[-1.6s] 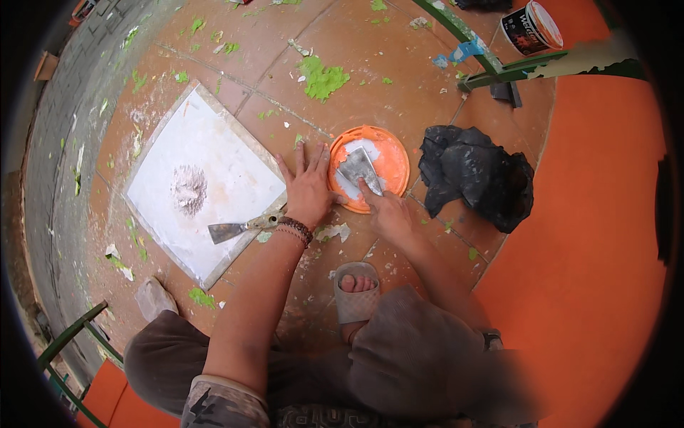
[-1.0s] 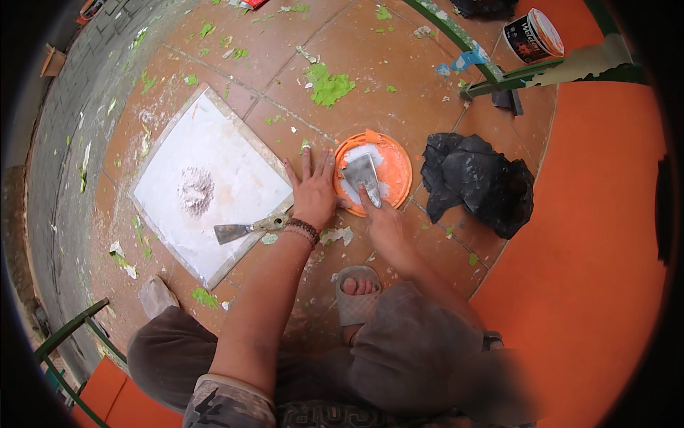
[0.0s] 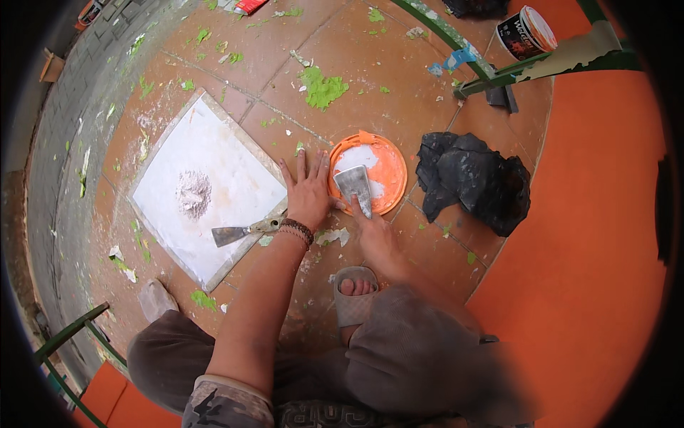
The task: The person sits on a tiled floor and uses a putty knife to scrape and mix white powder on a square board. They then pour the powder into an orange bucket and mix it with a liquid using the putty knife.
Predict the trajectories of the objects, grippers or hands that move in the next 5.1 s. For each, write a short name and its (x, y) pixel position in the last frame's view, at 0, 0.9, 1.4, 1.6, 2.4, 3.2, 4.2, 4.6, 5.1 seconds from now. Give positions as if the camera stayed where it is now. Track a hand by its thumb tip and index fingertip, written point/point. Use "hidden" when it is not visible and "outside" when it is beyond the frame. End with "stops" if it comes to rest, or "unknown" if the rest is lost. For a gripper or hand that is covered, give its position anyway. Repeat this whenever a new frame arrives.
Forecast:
wide putty knife with teal handle: (358, 192) (387, 179) (380, 166) (379, 172) (371, 176) (355, 176) (399, 219) (381, 216) (372, 211)
right hand: (363, 220)/(355, 191) (378, 191)/(382, 189) (371, 183)/(383, 169) (367, 182)/(378, 176) (366, 174)/(369, 185) (360, 190)/(366, 182) (392, 228)/(391, 227) (374, 224)/(393, 202) (363, 215)/(378, 193)

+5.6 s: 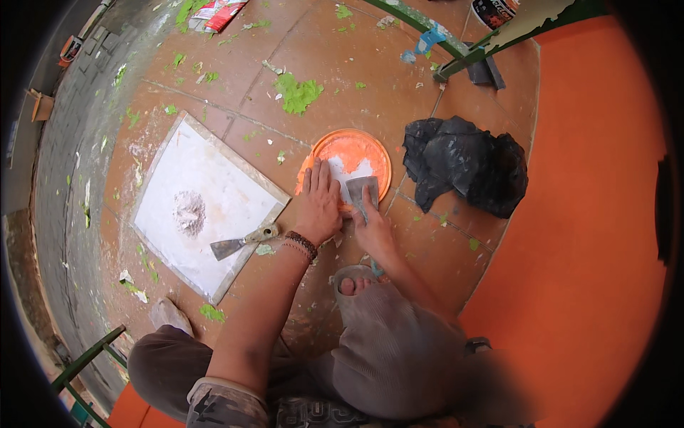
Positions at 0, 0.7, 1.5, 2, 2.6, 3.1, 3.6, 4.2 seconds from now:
wide putty knife with teal handle: (364, 203) (363, 207) (362, 194) (367, 185) (365, 188) (367, 190) (373, 176) (373, 165)
right hand: (355, 211)/(368, 186) (353, 209)/(364, 187) (354, 200)/(364, 180) (357, 187)/(367, 171) (355, 192)/(366, 175) (354, 196)/(365, 180) (364, 190)/(366, 167) (374, 182)/(365, 161)

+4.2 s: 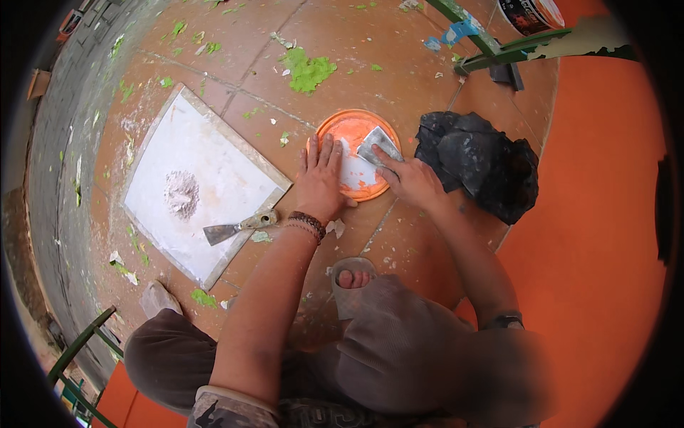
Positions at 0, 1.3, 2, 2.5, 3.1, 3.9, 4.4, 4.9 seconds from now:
wide putty knife with teal handle: (384, 154) (364, 168) (365, 151) (364, 165) (383, 167) (391, 162) (372, 149) (393, 170)
left hand: (349, 202)/(337, 140) (342, 174)/(322, 132) (342, 178)/(324, 136) (343, 182)/(324, 134) unknown
right hand: (383, 173)/(376, 149) (353, 177)/(363, 155) (352, 161)/(365, 143) (351, 171)/(363, 151) (374, 179)/(378, 157) (388, 175)/(382, 153) (374, 163)/(366, 144) (389, 183)/(384, 161)

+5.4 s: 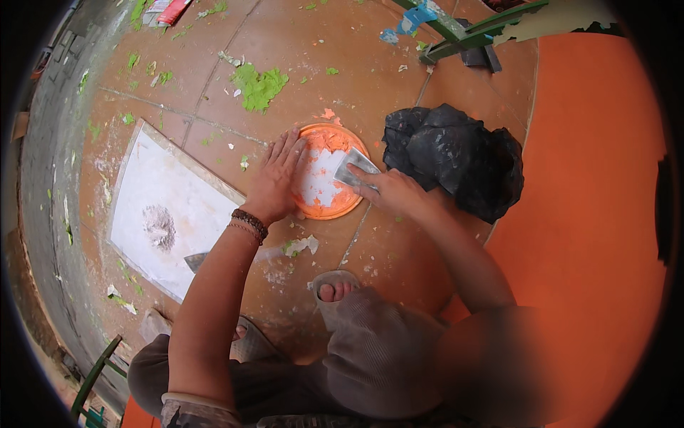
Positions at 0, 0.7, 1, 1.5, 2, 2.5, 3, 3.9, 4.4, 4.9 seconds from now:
wide putty knife with teal handle: (361, 174) (356, 187) (358, 193) (353, 188) (348, 200) (345, 195) (342, 185) (343, 169) (328, 169) (326, 165)
left hand: (299, 206)/(307, 137) (288, 194)/(313, 132) (311, 214)/(279, 150) (318, 211)/(281, 159) stops
right hand: (359, 191)/(353, 170) (354, 209)/(346, 180) (353, 213)/(351, 183) (348, 202)/(348, 177) (336, 207)/(346, 184) (334, 205)/(346, 181) (332, 196)/(343, 173) (339, 185)/(337, 159) (314, 180)/(330, 153) (308, 163)/(329, 143)

